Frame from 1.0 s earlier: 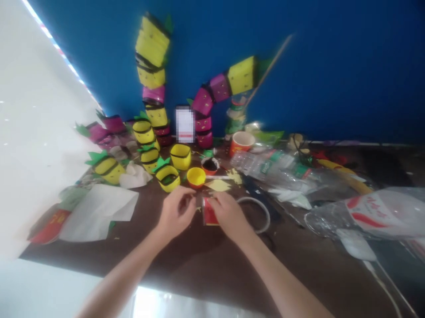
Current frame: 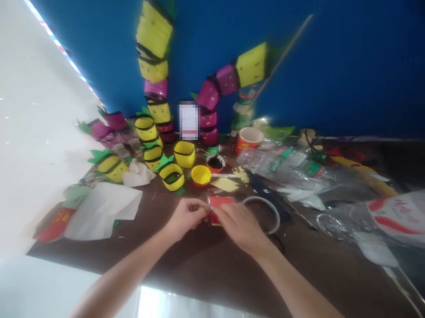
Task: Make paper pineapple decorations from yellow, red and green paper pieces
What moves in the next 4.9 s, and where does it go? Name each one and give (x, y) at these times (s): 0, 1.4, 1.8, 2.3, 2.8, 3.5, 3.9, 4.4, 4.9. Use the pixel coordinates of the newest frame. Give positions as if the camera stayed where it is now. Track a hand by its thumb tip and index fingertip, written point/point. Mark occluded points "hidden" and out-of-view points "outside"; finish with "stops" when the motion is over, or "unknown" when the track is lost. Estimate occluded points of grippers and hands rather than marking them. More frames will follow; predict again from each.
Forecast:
yellow pineapple pot with green leaves and black band: (172, 178) (172, 178) (172, 178) (172, 178) (172, 178) (172, 178) (172, 178) (171, 177) (188, 186)
tiny yellow paper cutout: hidden hidden hidden (216, 206) (214, 217) (215, 224) (222, 213) (225, 211) (228, 211)
left hand: (210, 209)/(210, 212) (213, 212)/(215, 213) (211, 213)/(215, 214) (213, 207)/(210, 212) (213, 216)/(211, 219) (212, 223)/(213, 226) (207, 215)/(206, 222) (178, 187)/(145, 162) (188, 196)/(157, 166)
right hand: (220, 216)/(213, 209) (219, 212)/(211, 208) (218, 210)/(212, 211) (228, 201)/(224, 202) (217, 212)/(218, 212) (215, 222)/(218, 224) (219, 216)/(224, 219) (222, 212)/(229, 216) (225, 211)/(229, 215)

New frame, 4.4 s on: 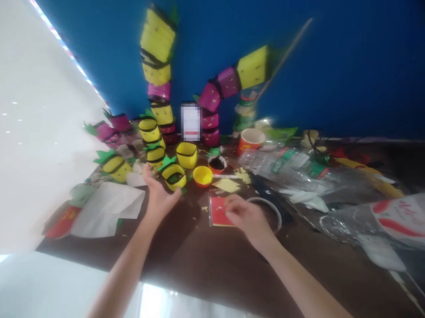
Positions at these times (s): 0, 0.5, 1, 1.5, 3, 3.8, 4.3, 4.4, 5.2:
yellow pineapple pot with green leaves and black band: (174, 178) (191, 186) (210, 202) (212, 202) (213, 207) (213, 207) (208, 203) (191, 188) (161, 176)
left hand: (181, 187)/(149, 162) (190, 196)/(160, 166) (212, 218)/(184, 177) (216, 219)/(188, 182) (210, 212)/(193, 183) (208, 208)/(194, 185) (203, 205)/(187, 179) (190, 196)/(167, 169) (148, 175)/(141, 161)
right hand: (223, 212)/(230, 216) (227, 211)/(230, 215) (226, 215)/(226, 217) (225, 214)/(224, 215) (225, 213)/(228, 193) (221, 214)/(226, 195) (227, 212)/(228, 194) (233, 208)/(230, 195) (246, 203)/(239, 197)

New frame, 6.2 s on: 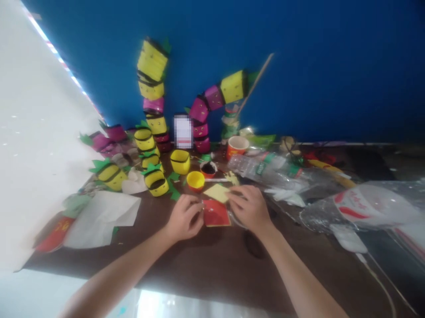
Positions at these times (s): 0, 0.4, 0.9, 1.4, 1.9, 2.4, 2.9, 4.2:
pale yellow paper sheet: (217, 193) (214, 208) (209, 206) (211, 207) (213, 207) (211, 198) (212, 208) (207, 206)
white tape roll: (247, 216) (245, 213) (254, 202) stops
marker pen: (290, 218) (290, 218) (295, 215) (300, 211) (287, 217) (294, 230) (289, 229) (248, 203)
left hand: (200, 213)/(205, 206) (211, 230)/(214, 218) (198, 206)/(197, 207) (203, 225)/(202, 217) (199, 219)/(200, 219) (200, 203)/(199, 209) (198, 208)/(201, 207) (214, 242)/(214, 225)
right hand: (232, 197)/(224, 196) (243, 205)/(237, 206) (257, 211)/(258, 216) (285, 204)/(282, 203) (282, 213)/(279, 209) (300, 228)/(281, 218) (267, 208)/(261, 201) (221, 198)/(231, 209)

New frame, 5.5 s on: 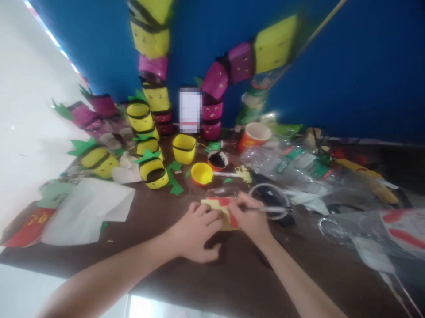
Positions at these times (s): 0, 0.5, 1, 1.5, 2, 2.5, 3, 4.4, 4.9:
pale yellow paper sheet: (216, 214) (216, 214) (217, 215) (217, 215) (217, 214) (217, 214) (217, 215) (213, 204) (217, 206)
marker pen: (265, 209) (265, 208) (265, 209) (265, 208) (265, 207) (266, 207) (280, 231) (318, 236) (318, 236)
black-handled scissors: (269, 247) (269, 247) (269, 247) (269, 247) (269, 247) (269, 247) (269, 247) (283, 232) (256, 225)
left hand: (219, 247)/(218, 229) (218, 246)/(219, 228) (219, 246)/(218, 228) (218, 247)/(218, 228) (218, 246)/(218, 228) (218, 246)/(218, 229) (211, 230)/(216, 214) (194, 193)/(193, 195) (197, 194)/(196, 197)
right hand: (231, 200)/(243, 212) (230, 197)/(241, 212) (231, 197)/(243, 212) (230, 198)/(241, 212) (231, 197)/(242, 212) (232, 197)/(242, 211) (254, 198)/(247, 192) (278, 235)/(278, 227) (250, 223)/(256, 237)

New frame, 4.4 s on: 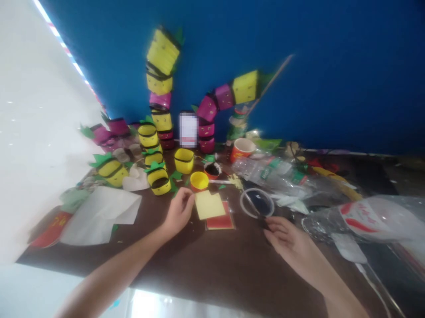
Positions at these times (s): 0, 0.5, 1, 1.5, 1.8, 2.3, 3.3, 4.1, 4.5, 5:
black-handled scissors: (263, 223) (241, 217) (239, 218) (238, 218) (238, 219) (238, 218) (237, 220) (236, 220) (236, 222) (236, 225)
left hand: (193, 196)/(192, 198) (196, 197)/(195, 199) (197, 197)/(196, 200) (197, 198)/(196, 200) (197, 197)/(196, 200) (201, 203)/(197, 196) (198, 201)/(194, 195) (197, 200)/(193, 193) stops
right hand: (262, 229)/(263, 223) (239, 218)/(245, 231) (233, 221)/(243, 232) (232, 225)/(247, 231) (234, 226)/(248, 232) (232, 225)/(248, 232) (233, 228)/(246, 233) (232, 228)/(246, 236) (232, 230)/(245, 237) (231, 235)/(247, 241)

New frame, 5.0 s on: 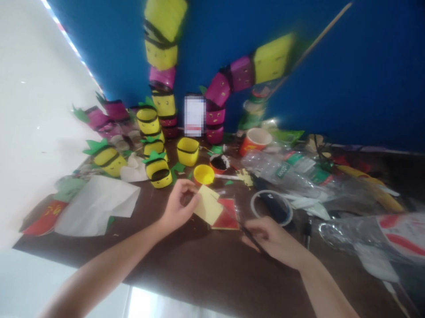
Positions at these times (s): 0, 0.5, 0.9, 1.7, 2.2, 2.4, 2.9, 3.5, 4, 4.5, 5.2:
pale yellow paper sheet: (208, 205) (210, 205) (208, 203) (208, 203) (208, 203) (208, 203) (207, 203) (209, 204) (213, 195) (217, 194) (220, 196)
left hand: (199, 194)/(194, 186) (204, 201)/(195, 183) (202, 199)/(193, 182) (201, 196)/(196, 196) (201, 197)/(196, 196) (201, 196)/(196, 196) (201, 196)/(196, 194) (202, 196)/(198, 196) (209, 211)/(203, 181) (206, 204)/(204, 190) (206, 203)/(203, 192)
right hand: (238, 240)/(256, 247) (240, 236)/(254, 247) (240, 238)/(255, 248) (241, 241)/(255, 250) (240, 240)/(254, 249) (240, 239)/(254, 249) (240, 244)/(254, 253) (238, 250)/(255, 255) (241, 238)/(256, 250) (241, 243)/(254, 252) (241, 247)/(253, 254)

